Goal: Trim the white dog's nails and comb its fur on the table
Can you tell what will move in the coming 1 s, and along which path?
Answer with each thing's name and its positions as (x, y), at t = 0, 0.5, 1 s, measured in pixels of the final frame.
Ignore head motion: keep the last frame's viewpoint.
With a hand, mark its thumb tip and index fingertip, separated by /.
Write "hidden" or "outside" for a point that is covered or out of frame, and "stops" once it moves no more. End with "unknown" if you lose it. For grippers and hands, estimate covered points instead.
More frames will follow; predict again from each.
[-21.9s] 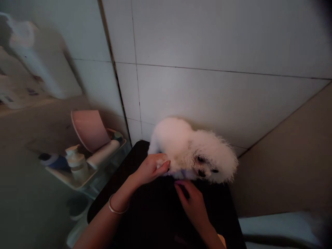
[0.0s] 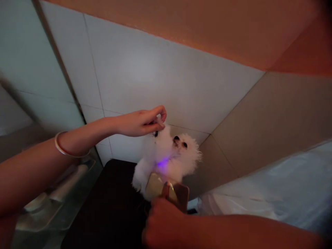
fluffy white dog: (167, 163) (164, 159) (153, 159)
gold slicker brush: (167, 192) (163, 181) (150, 167)
left hand: (164, 127)/(162, 122) (154, 127)/(151, 123) (140, 127)/(138, 122)
right hand: (141, 207)/(159, 224) (165, 232)/(164, 227) (156, 220)/(157, 216)

